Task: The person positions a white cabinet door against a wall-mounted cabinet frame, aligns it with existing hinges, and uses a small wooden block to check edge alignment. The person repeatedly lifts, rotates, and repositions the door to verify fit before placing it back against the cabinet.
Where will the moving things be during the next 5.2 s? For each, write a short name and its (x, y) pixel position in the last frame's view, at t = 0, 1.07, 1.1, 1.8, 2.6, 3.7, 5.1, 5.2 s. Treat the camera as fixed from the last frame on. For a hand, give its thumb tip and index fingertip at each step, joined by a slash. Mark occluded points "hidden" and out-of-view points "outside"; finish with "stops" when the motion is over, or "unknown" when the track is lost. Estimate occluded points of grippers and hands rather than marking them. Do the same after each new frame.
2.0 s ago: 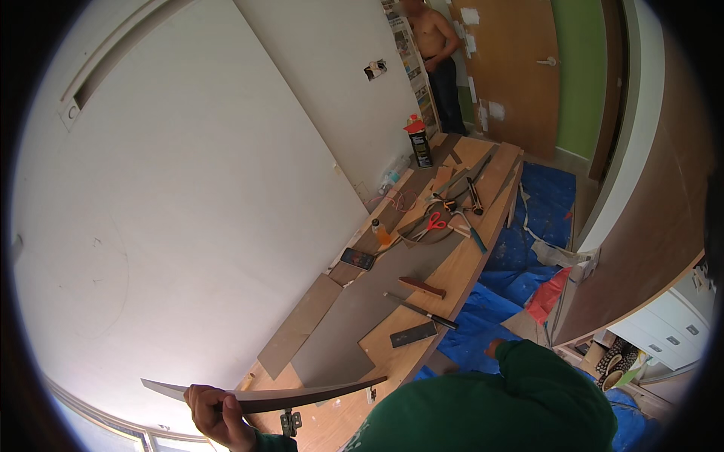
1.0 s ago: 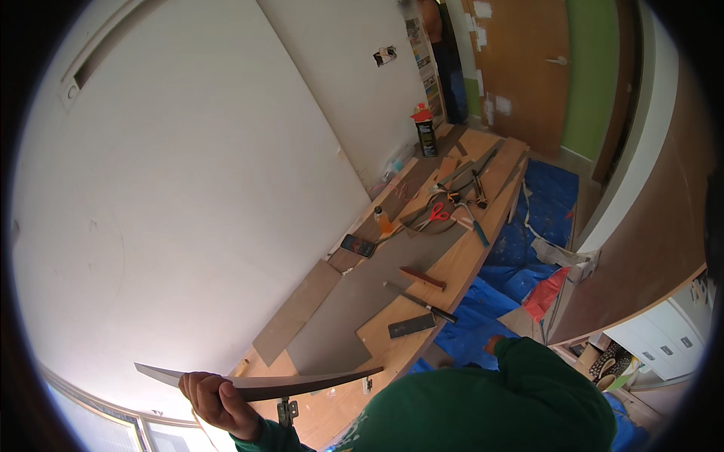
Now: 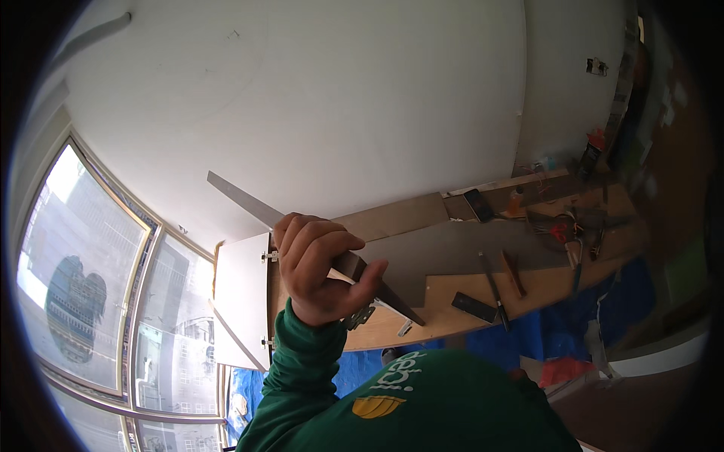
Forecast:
white and wood-grain cabinet door with hinges: (339, 275) (336, 267) (335, 267) (345, 275) (372, 277) stops
left hand: (381, 257)/(353, 240) (376, 252)/(349, 237) (376, 253)/(348, 237) (364, 253)/(348, 253) (352, 253)/(332, 253) (342, 258)/(322, 259) stops
right hand: (499, 386)/(500, 375) (495, 374)/(496, 364) (495, 373)/(496, 364) (479, 362)/(480, 348) unknown

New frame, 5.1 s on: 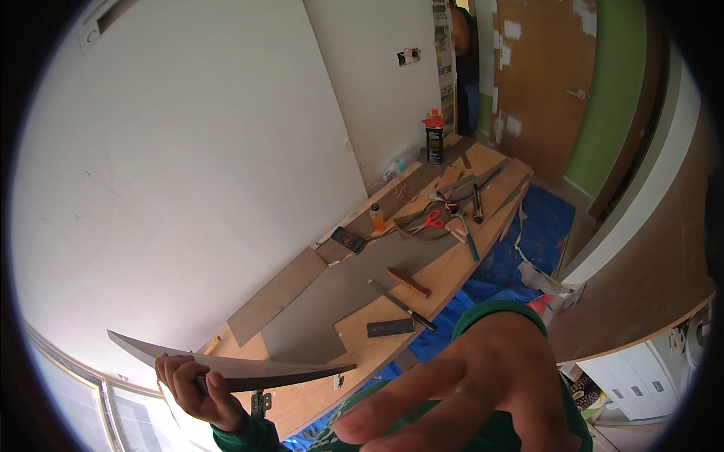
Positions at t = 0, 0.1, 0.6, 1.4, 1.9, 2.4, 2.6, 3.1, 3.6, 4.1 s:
white and wood-grain cabinet door with hinges: (244, 371) (245, 371) (248, 371) (244, 368) (243, 363) (238, 355) (221, 355) (194, 373) (185, 379) (186, 379)
black-faced wooden sanding block: (390, 328) (390, 328) (390, 328) (390, 328) (390, 328) (387, 330) (386, 329) (360, 304) (299, 267) (254, 287)
left hand: (210, 370)/(203, 374) (210, 370)/(204, 375) (209, 370)/(204, 374) (195, 379)/(203, 376) (197, 388)/(196, 375) (202, 392)/(201, 380) (216, 373)/(209, 376) (238, 353)/(213, 353) (228, 332)/(219, 341) (199, 324)/(203, 330)
right hand: (552, 451)/outside (580, 445)/outside (588, 429)/outside (561, 437)/outside (415, 317)/(417, 326) (396, 339)/(395, 322) (396, 337)/(391, 319) (357, 315)/(362, 303) (294, 302)/(291, 244) (248, 326)/(241, 257)

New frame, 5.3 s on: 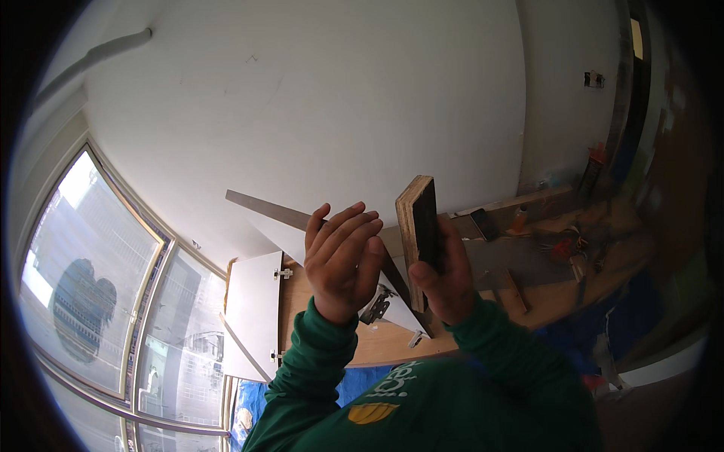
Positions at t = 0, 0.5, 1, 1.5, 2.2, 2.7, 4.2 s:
white and wood-grain cabinet door with hinges: (328, 260) (364, 265) (348, 268) (338, 272) (337, 267) (343, 270) (309, 265)
black-faced wooden sanding block: (419, 235) (419, 240) (412, 259) (391, 217) (394, 251) (386, 219) (454, 218)
left hand: (373, 235)/(376, 226) (357, 227)/(364, 223) (339, 204)/(327, 230) (343, 206)/(335, 230) (343, 207)/(333, 230) (342, 207)/(330, 232) (396, 249)/(369, 237)
right hand: (410, 267)/(423, 215) (401, 272)/(416, 220) (397, 285)/(412, 232) (392, 264)/(408, 204) (387, 282)/(403, 215) (386, 266)/(397, 201) (443, 242)/(457, 186)

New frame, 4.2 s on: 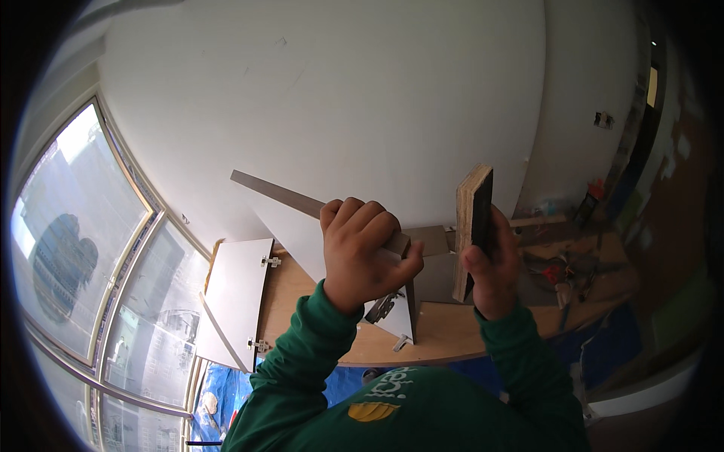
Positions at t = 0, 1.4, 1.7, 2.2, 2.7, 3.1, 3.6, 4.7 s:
white and wood-grain cabinet door with hinges: (325, 255) (322, 255) (353, 251) (408, 259) (389, 248) (355, 245) (314, 252) (349, 250)
black-faced wooden sanding block: (474, 229) (455, 226) (470, 318) (479, 406) (472, 355) (468, 316) stops
left hand: (414, 251)/(390, 237) (389, 266)/(385, 175) (414, 241)/(406, 212) (411, 223)/(399, 228) (403, 239)/(391, 229) (409, 239)/(395, 238) (388, 232)/(370, 217) (234, 171)/(245, 173)
right hand: (463, 250)/(478, 201) (444, 251)/(458, 211) (464, 323)/(468, 314) (471, 413)/(479, 416) (463, 369)/(476, 362) (457, 326)/(477, 318) (478, 373)/(482, 380) (495, 369)/(499, 377)

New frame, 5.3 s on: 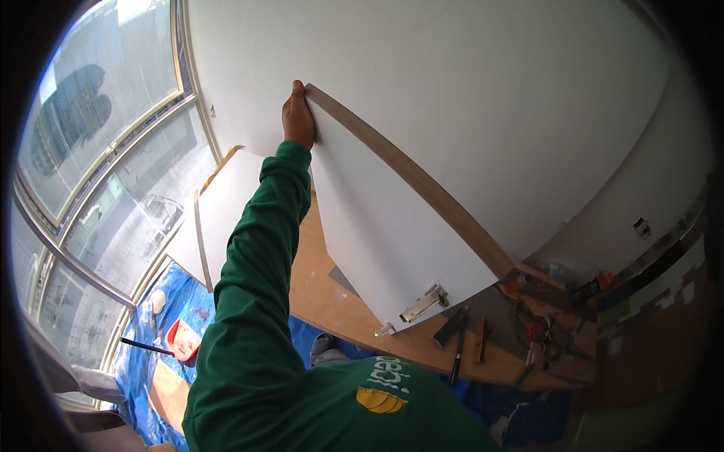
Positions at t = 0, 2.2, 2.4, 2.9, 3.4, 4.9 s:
white and wood-grain cabinet door with hinges: (390, 220) (307, 282) (314, 276) (336, 261) (367, 256) (404, 130)
left hand: (293, 81)/(315, 93) (251, 172)/(268, 174) (255, 173)/(272, 174) (282, 160)/(291, 166) (297, 161)/(306, 170) (338, 88)/(343, 108)
right hand: (441, 390)/(440, 398) (415, 405)/(417, 409) (410, 395)/(412, 399) (406, 355)/(400, 350) (405, 335)/(394, 320) (484, 137)/(470, 150)

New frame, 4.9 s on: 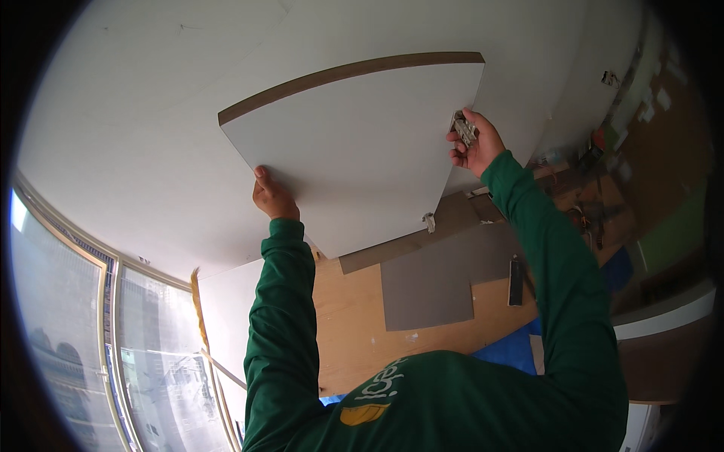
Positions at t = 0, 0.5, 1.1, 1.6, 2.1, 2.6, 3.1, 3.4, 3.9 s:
left hand: (250, 165)/(274, 181) (259, 144)/(275, 166) (263, 131)/(277, 156) (268, 171)/(269, 175) (365, 370)/(363, 371) (362, 367)/(362, 369) (380, 383)/(382, 386) (441, 369)/(444, 372) (482, 341)/(484, 346)
right hand: (467, 107)/(455, 129) (442, 92)/(435, 124) (482, 349)/(485, 351) (496, 366)/(499, 378) (474, 376)/(484, 371) (482, 367)/(486, 371) (503, 268)/(510, 266) (495, 224)/(505, 214) (489, 224)/(499, 210)

